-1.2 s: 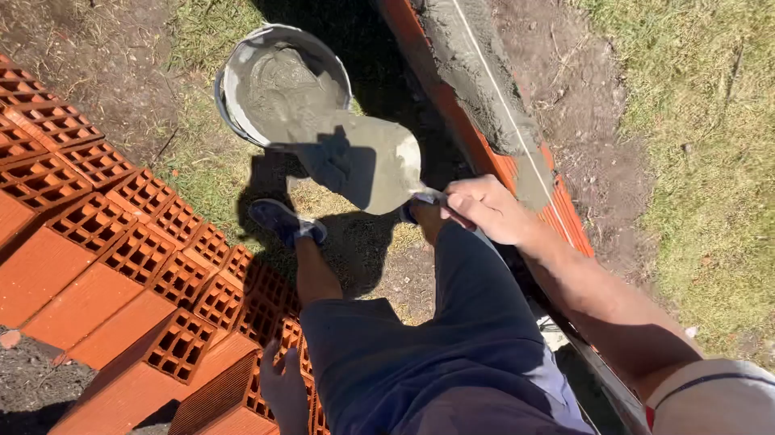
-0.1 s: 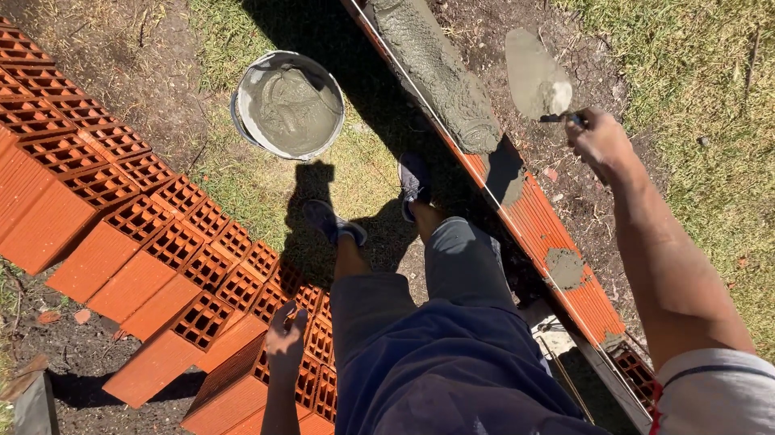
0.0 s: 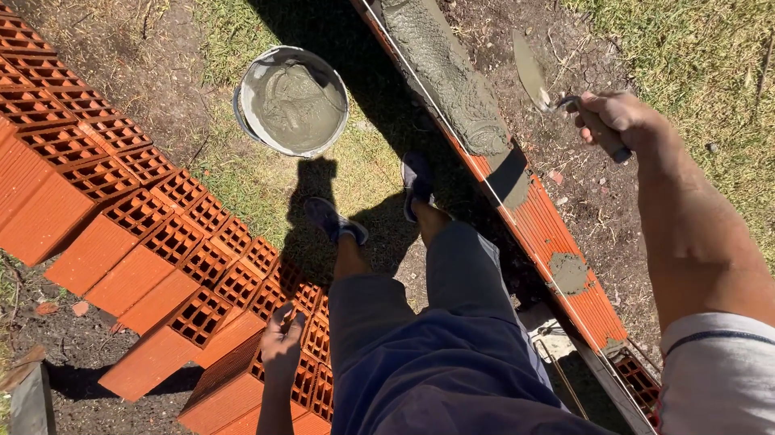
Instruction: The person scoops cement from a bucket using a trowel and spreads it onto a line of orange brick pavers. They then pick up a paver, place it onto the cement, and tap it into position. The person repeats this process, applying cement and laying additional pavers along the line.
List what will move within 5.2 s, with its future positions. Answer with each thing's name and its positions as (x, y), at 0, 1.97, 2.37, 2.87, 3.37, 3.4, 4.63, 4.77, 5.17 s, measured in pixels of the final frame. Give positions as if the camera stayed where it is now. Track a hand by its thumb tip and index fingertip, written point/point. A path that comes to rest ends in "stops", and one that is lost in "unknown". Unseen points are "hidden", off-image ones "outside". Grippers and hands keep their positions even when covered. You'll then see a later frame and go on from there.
steel trowel with wooden handle: (545, 92) (332, 92) stops
orange ribbed hollow brick: (163, 348) (158, 350) (163, 340) (69, 305) (199, 190) (221, 177) (483, 71) (481, 68) (475, 72)
left hand: (301, 322)/(299, 320) (82, 374)/(112, 372) (98, 385)/(101, 382) (11, 406)/(17, 373) outside outside outside outside outside
right hand: (582, 95)/(575, 115) (237, 220)/(255, 211) (189, 287)/(199, 289) outside/(8, 223) (457, 141)/(416, 113) (492, 151)/(447, 123) (560, 111)/(533, 106) (557, 112)/(531, 108) (547, 131)/(528, 129)

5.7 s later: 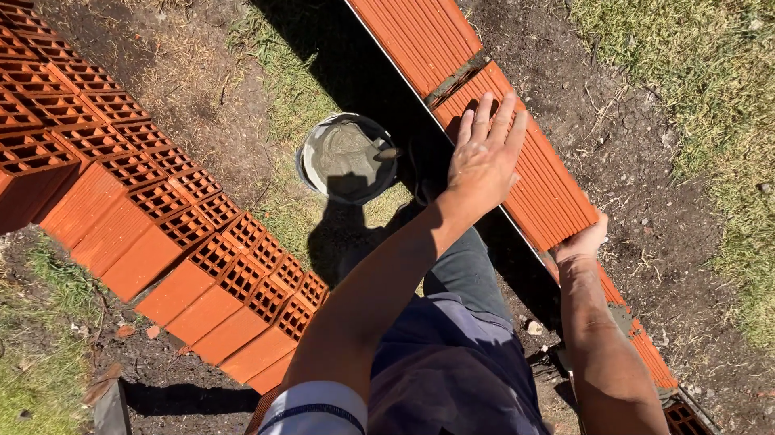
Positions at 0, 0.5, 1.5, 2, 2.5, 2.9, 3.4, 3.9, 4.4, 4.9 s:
steel trowel with wooden handle: (381, 155) (381, 155) (381, 155) (381, 155) (381, 155) (381, 155) (381, 155) (381, 155) (368, 174) (406, 169)
orange ribbed hollow brick: (518, 160) (524, 141) (505, 132) (507, 127) (513, 141) (520, 155) (524, 148) (541, 155) stops
left hand: (512, 176)/(520, 115) (522, 185)/(498, 108) (527, 178)/(494, 98) (525, 177)/(494, 98) (527, 178)/(492, 94) (523, 173)/(489, 133) (526, 173)/(493, 130) (391, 295)/(375, 278) (339, 331)/(332, 323) (344, 322)/(338, 313)
right hand: (590, 205)/(569, 197) (573, 194)/(575, 189) (540, 204)/(564, 168) (539, 203)/(563, 170) (543, 205)/(554, 166) (539, 200)/(572, 156) (537, 207)/(574, 157) (367, 216)/(372, 201) (362, 197)/(367, 202) (385, 197)/(381, 213)

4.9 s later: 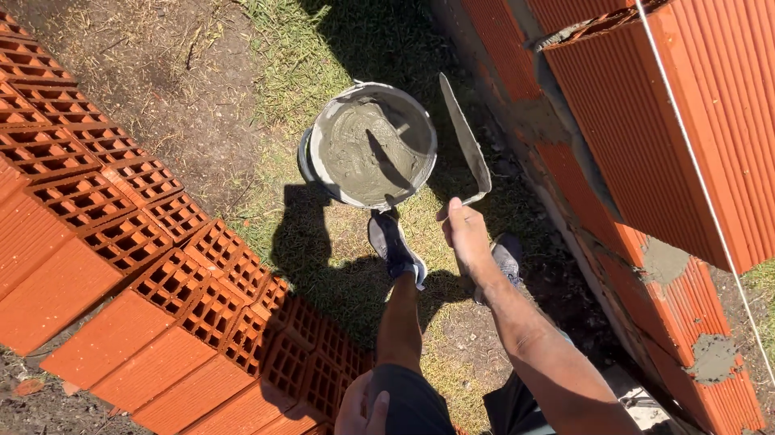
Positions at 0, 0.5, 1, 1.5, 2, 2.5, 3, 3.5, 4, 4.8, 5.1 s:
steel trowel with wooden handle: (472, 163) (509, 133) (531, 160) (569, 227) (524, 300) (504, 171) (612, 235) (571, 325) (755, 216) outside outside
orange ribbed hollow brick: (684, 133) (684, 133) (684, 133) (684, 133) (684, 133) (684, 133) (684, 133) (684, 133) (684, 133) (633, 129) (634, 133)
left hand: (387, 388)/(371, 370) (407, 401)/(392, 383) (472, 409)/(461, 392) (491, 420)/(471, 396) (432, 429)/(414, 400) outside/(389, 412) (442, 412)/(425, 384) (450, 405)/(436, 373) (493, 398)/(474, 366) (759, 168)/outside (752, 196)/outside
right hand: (452, 202)/(440, 225) (487, 154)/(468, 182) (520, 193)/(507, 218) (563, 253)/(562, 282) (527, 317)/(534, 328) (486, 210)/(482, 246) (600, 265)/(589, 299) (567, 355)/(565, 370) (715, 326)/(659, 362) outside outside

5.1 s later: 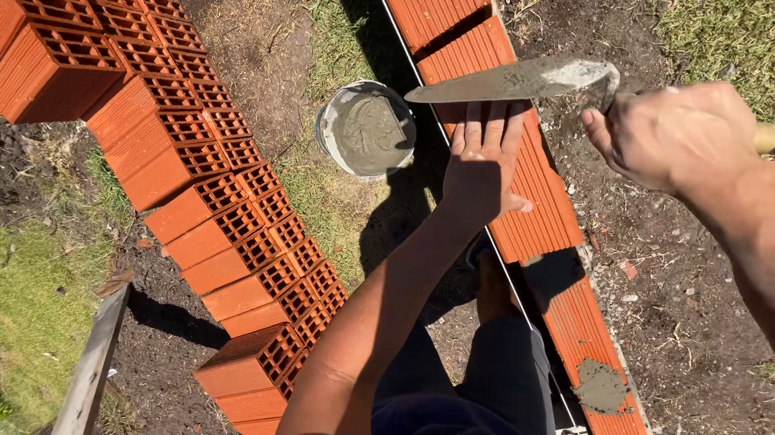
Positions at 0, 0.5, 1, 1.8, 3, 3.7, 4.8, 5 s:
steel trowel with wooden handle: (557, 80) (514, 56) outside (651, 205) (546, 142) (645, 54) (613, 198) (654, 208)
orange ribbed hollow brick: (499, 151) (509, 146) (502, 138) (522, 124) (483, 141) (531, 144) (504, 147) (503, 141)
left hand: (533, 209)/(516, 112) (537, 217)/(520, 113) (535, 212)/(523, 106) (526, 217)/(515, 109) (520, 264)/(507, 215) (521, 197)/(518, 110) (522, 191)/(504, 91) (510, 213)/(496, 160)
right hand: (592, 118)/(655, 152) (548, 86)/(612, 101) (678, 57)/(704, 104) (654, 231)/(643, 234) (459, 255)/(468, 224) (631, 125)/(624, 140) (648, 257)/(635, 284) (691, 313)/(649, 309)

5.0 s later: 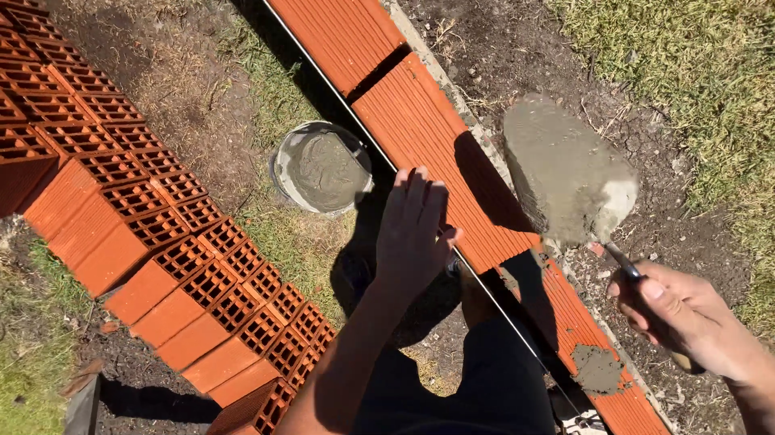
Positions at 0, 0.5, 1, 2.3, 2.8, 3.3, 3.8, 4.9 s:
steel trowel with wooden handle: (587, 199) (367, 201) (322, 169) (332, 202) (329, 171) (343, 192) (317, 195) (527, 100)
orange ribbed hollow brick: (442, 163) (459, 160) stops
left hand: (463, 231)/(437, 185) (308, 372)/(299, 355) (286, 385)/(279, 374) (291, 378)/(288, 368) (292, 378)/(289, 370) (294, 379)/(290, 370) (284, 364)/(279, 356) outside
right hand: (642, 291)/(607, 293) (335, 249)/(344, 258) (338, 180)/(334, 186) (348, 229)/(351, 228) (342, 178)/(353, 184) (351, 199)/(362, 205) (337, 215)/(357, 222) (587, 148)/(608, 150)

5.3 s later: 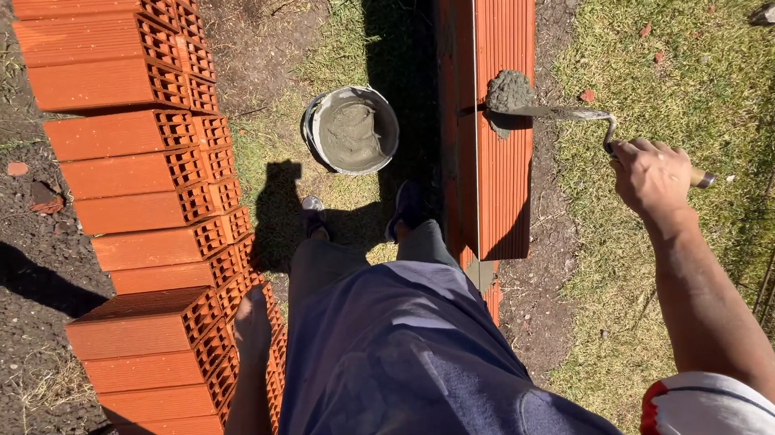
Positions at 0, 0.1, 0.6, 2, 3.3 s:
steel trowel with wooden handle: (581, 116) (599, 106) (577, 99) (584, 100) (359, 163)
left hand: (256, 291)/(263, 312) (261, 289)/(270, 310) (264, 296)/(266, 300) (283, 291)/(291, 299) (246, 259)/(255, 263)
right hand: (615, 158)/(624, 156) (630, 150)/(634, 142) (612, 143)/(607, 129) (628, 137)/(623, 124) (372, 179)/(366, 187)

